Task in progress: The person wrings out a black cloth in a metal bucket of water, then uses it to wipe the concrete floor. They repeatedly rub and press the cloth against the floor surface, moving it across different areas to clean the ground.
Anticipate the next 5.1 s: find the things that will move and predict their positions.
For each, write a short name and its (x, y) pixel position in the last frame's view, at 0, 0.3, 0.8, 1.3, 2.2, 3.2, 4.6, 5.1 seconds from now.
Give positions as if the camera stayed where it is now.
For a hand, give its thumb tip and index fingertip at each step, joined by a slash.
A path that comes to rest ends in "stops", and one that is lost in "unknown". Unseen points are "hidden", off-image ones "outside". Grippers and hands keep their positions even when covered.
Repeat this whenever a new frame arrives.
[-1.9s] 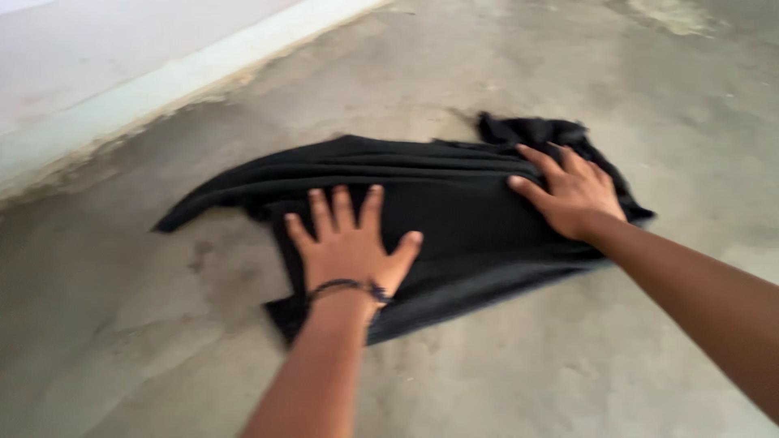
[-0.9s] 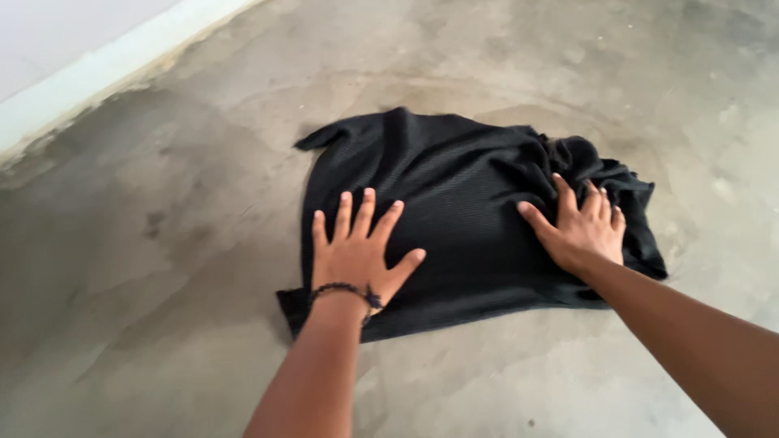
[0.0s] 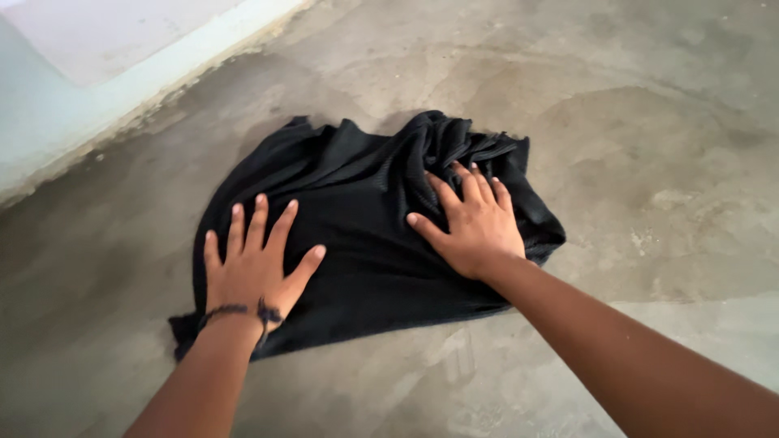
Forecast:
black cloth: (365, 237) (411, 237) (615, 250) (647, 259) (656, 234) outside outside (584, 270)
left hand: (319, 251)/(290, 198) (383, 271)/(345, 210) (580, 268)/(547, 203) (588, 252)/(554, 197) (618, 228)/(583, 176) outside/(753, 94) (747, 304)/(731, 243) (539, 310)/(516, 245)
right hand: (410, 217)/(431, 169) (469, 212)/(477, 169) (727, 234)/(743, 197) (756, 238)/outside (754, 202)/(773, 169) outside outside (607, 292)/(645, 252)

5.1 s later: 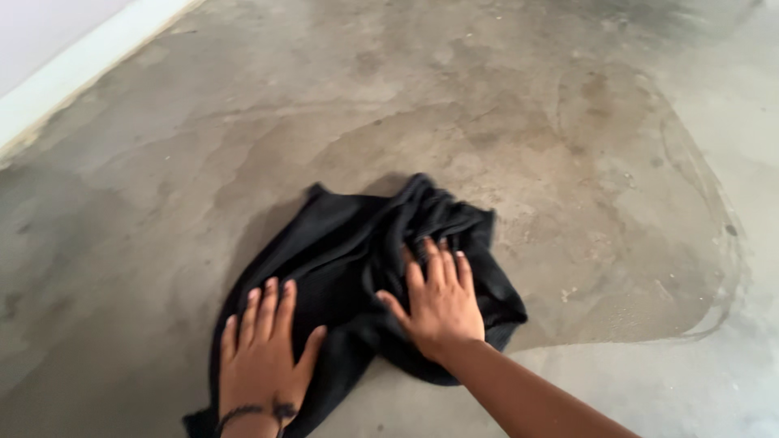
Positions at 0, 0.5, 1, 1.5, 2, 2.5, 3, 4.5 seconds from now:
black cloth: (359, 280) (383, 348) (389, 356) (383, 367) outside outside outside outside
left hand: (325, 330)/(291, 276) (360, 397)/(313, 345) (365, 408)/(319, 353) (362, 424)/(317, 371) outside outside outside outside
right hand: (382, 293)/(411, 246) (430, 379)/(446, 316) (426, 378)/(447, 320) (429, 363)/(450, 311) outside outside/(479, 378) (651, 433)/(672, 370) outside

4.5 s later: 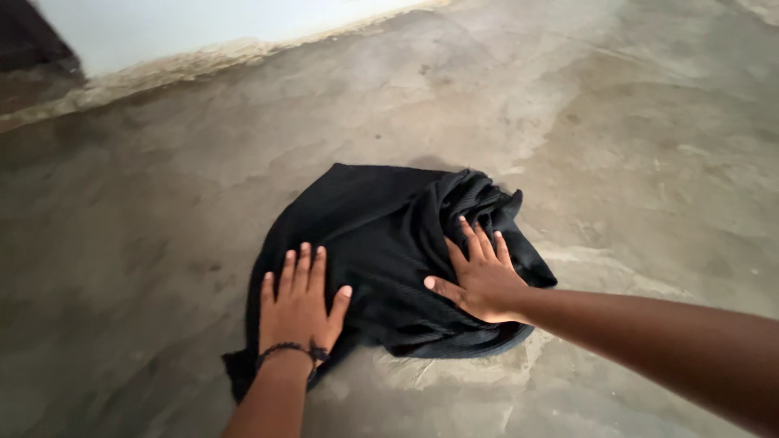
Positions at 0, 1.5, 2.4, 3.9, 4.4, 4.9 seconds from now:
black cloth: (389, 262) (139, 343) outside outside outside outside
left hand: (347, 289)/(318, 248) (54, 410)/(17, 365) outside outside outside outside
right hand: (431, 281)/(448, 236) (185, 314)/(222, 241) outside outside outside outside

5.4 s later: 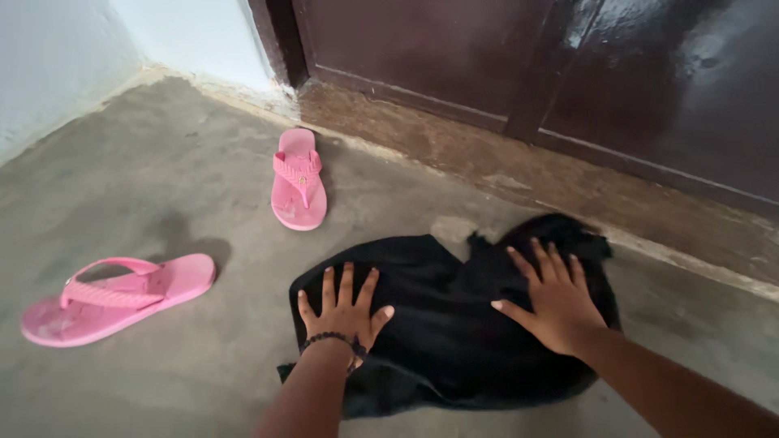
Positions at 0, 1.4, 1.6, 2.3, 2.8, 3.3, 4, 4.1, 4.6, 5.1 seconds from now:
black cloth: (450, 322) (376, 235) (353, 230) (298, 206) (263, 200) (220, 233) (204, 238) (207, 225) (238, 189) (245, 192)
pink flip-flop: (297, 180) (279, 171) (243, 164) (232, 143) (231, 132) stops
pink flip-flop: (118, 299) (118, 299) (118, 299) (118, 299) (118, 299) (138, 293) (148, 235) (147, 220) (167, 173) (176, 175)
left hand: (390, 305)/(373, 269) (329, 233)/(328, 197) (299, 216)/(278, 181) (254, 200)/(238, 168) (248, 196)/(257, 184) (161, 288)/(175, 251) (138, 245)/(143, 242) (144, 226)/(148, 225) (167, 171)/(174, 166) (191, 167)/(194, 164)
right hand: (495, 301)/(515, 247) (409, 229)/(407, 192) (385, 229)/(386, 195) (311, 205)/(319, 173) (230, 213)/(249, 152) (225, 259)/(200, 219) (214, 272)/(167, 238) (216, 252)/(176, 214) (244, 182)/(236, 142) (243, 190)/(240, 144)

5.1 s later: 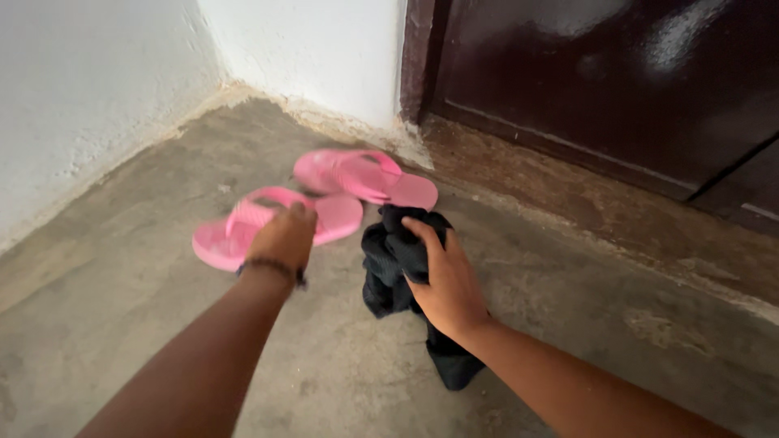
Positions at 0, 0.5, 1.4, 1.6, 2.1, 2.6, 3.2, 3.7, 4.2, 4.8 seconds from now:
black cloth: (414, 280) (388, 275) (314, 305) (266, 339) (351, 387) (365, 388) (207, 296) (176, 222) (182, 197) (169, 219)
pink flip-flop: (278, 227) (281, 197) (281, 197) (281, 197) (281, 197) (281, 197) (281, 197) (223, 146) (226, 132) (226, 132)
left hand: (307, 224)/(309, 220) (357, 282)/(348, 241) (270, 358)/(245, 302) (221, 413)/(192, 335) outside outside/(345, 369) (214, 328)/(192, 266) (194, 245)/(165, 202) (193, 211)/(163, 170) (184, 242)/(149, 202)
right hand: (406, 274)/(410, 218) (356, 306)/(388, 225) (347, 329)/(366, 276) (302, 372)/(318, 308) (420, 412)/(434, 348) (390, 388)/(402, 316) (223, 303)/(213, 267) (199, 222)/(187, 193) (207, 194)/(199, 165) (195, 222)/(184, 184)

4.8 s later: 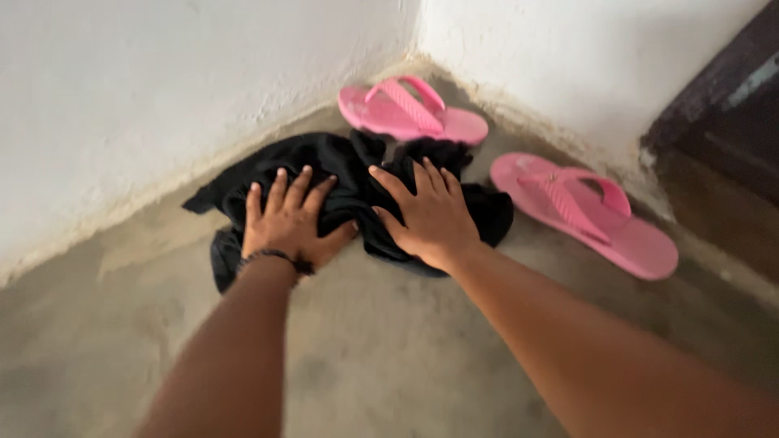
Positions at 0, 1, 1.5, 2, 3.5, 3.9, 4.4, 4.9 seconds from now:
black cloth: (347, 201) (322, 399) (417, 417) (238, 417) (117, 340) (110, 341) (224, 412) outside
left hand: (354, 230)/(327, 175) outside/(286, 353) outside/(379, 378) outside/(165, 383) (40, 371)/outside (43, 364)/outside outside/(138, 400) outside
right hand: (375, 213)/(375, 166) outside/(376, 356) outside/(485, 362) outside/(313, 353) (170, 346)/(188, 269) (175, 348)/(190, 272) outside/(299, 368) outside

